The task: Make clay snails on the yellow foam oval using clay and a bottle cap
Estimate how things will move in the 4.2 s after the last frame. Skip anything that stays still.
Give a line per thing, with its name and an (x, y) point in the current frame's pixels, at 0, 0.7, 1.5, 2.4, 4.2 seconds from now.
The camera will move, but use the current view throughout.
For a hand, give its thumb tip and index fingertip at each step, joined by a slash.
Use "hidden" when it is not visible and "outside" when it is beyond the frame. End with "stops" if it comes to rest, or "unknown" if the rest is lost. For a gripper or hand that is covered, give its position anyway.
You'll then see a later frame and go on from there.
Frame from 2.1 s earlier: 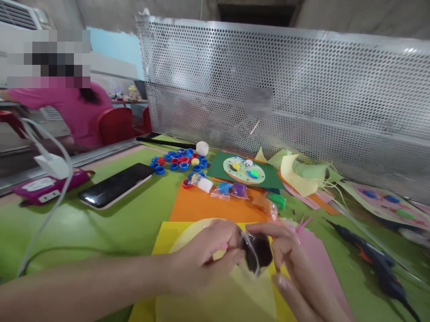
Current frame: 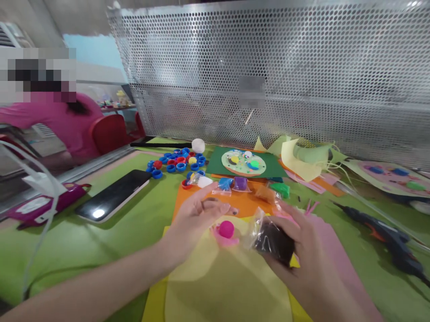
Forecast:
left hand: (226, 203)/(216, 182) (228, 205)/(216, 178) (228, 199)/(221, 179) (232, 210)/(219, 175) (212, 214)/(211, 181)
right hand: (266, 248)/(267, 219) (266, 243)/(269, 219) (269, 240)/(275, 204) (270, 239)/(274, 203) unknown

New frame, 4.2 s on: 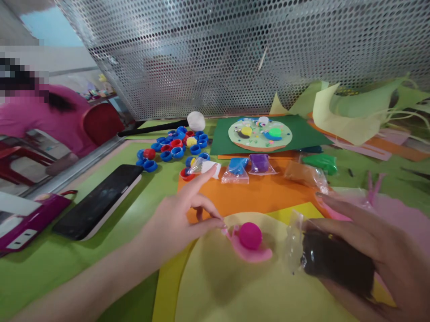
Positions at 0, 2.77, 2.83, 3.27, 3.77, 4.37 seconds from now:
black clay in clear plastic bag: hidden hidden hidden hidden (331, 260) (326, 286)
left hand: (225, 217)/(216, 167) (215, 228)/(243, 189) (215, 228)/(243, 189) (215, 233)/(243, 190) (217, 227)/(239, 207) (265, 270)/(266, 203)

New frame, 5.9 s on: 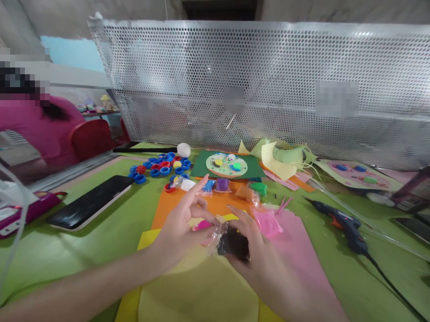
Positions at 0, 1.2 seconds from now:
black clay in clear plastic bag: (233, 243) (242, 229)
left hand: (219, 223)/(205, 175) (214, 210)/(207, 181)
right hand: (236, 252)/(228, 216) (238, 231)/(236, 212)

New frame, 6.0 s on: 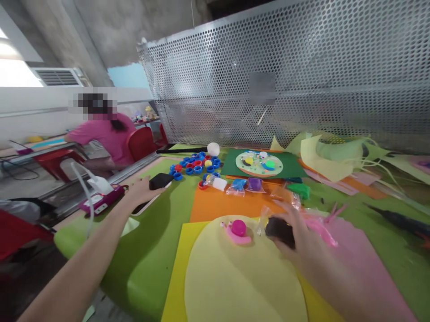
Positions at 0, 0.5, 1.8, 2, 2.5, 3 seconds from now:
left hand: (157, 184)/(153, 179) (160, 189)/(134, 175) (121, 198)/(122, 181) (122, 197)/(124, 182) (125, 196)/(122, 177) (137, 199)/(132, 173)

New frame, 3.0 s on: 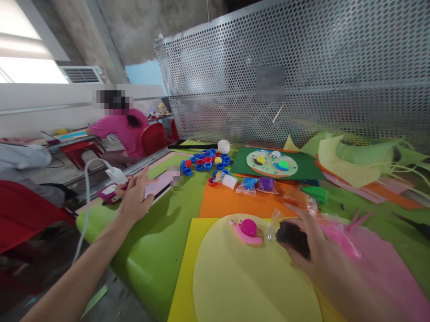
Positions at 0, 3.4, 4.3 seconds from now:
black clay in clear plastic bag: (292, 238) (285, 240) (281, 240)
left hand: (150, 190)/(147, 165) (270, 233)/(261, 184) unknown
right hand: (288, 236)/(285, 211) (279, 250)/(284, 221) (275, 242)/(280, 213)

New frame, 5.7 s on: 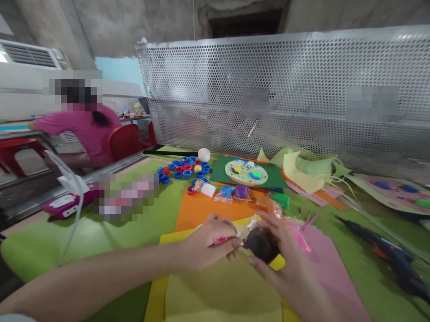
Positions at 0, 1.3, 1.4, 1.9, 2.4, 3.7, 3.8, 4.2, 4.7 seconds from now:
black clay in clear plastic bag: (260, 243) (254, 279) (254, 281) (251, 288) (246, 289) (252, 233) (253, 232) (250, 229) (259, 227)
left hand: (242, 241)/(229, 259) (240, 257)/(228, 266) (239, 258)/(227, 266) (241, 267)/(228, 268) (238, 267)/(225, 270) (234, 217)/(225, 237) (234, 214)/(223, 235) (229, 215)/(220, 231) (203, 217)/(182, 221)
right hand: (254, 247)/(258, 219) (253, 245)/(254, 260) (253, 246)/(254, 262) (247, 253)/(249, 268) (244, 261)/(248, 272) (254, 242)/(259, 223) (256, 242)/(264, 223) (256, 237)/(264, 222) (260, 222)/(261, 225)

